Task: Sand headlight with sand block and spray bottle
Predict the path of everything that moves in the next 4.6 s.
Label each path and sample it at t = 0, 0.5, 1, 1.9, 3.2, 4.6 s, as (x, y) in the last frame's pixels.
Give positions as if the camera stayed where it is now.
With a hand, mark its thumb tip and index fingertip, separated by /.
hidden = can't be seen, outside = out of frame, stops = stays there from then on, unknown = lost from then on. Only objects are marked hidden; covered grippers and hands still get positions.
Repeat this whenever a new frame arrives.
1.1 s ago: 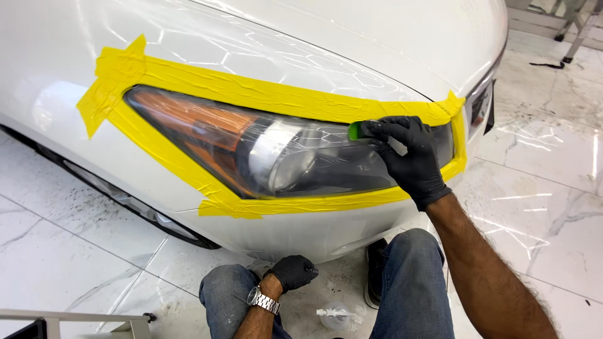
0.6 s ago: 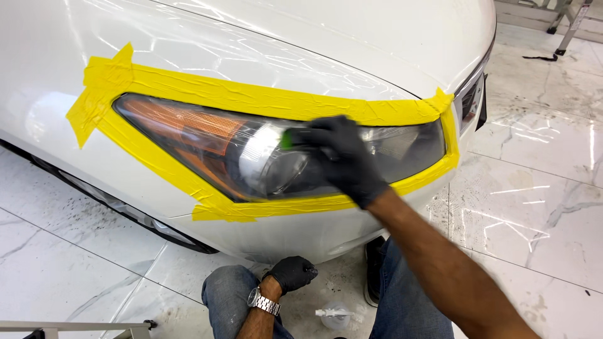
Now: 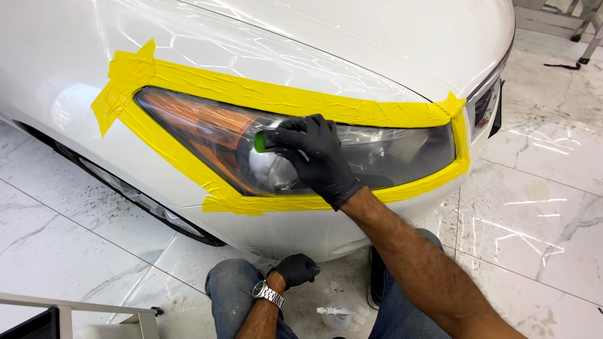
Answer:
green and black sanding block: (269, 141) (375, 130) (351, 137) (242, 125) (237, 161) (336, 137)
left hand: (319, 272)/(313, 283) (306, 309)/(294, 299) (320, 289)/(315, 282) (325, 283)/(318, 276) (318, 273)/(312, 272) (255, 247)/(255, 237)
right hand: (278, 148)/(272, 133) (376, 139)/(382, 125) (351, 149)/(353, 139) (254, 132)/(249, 124) (229, 178)/(250, 174) (330, 154)/(334, 153)

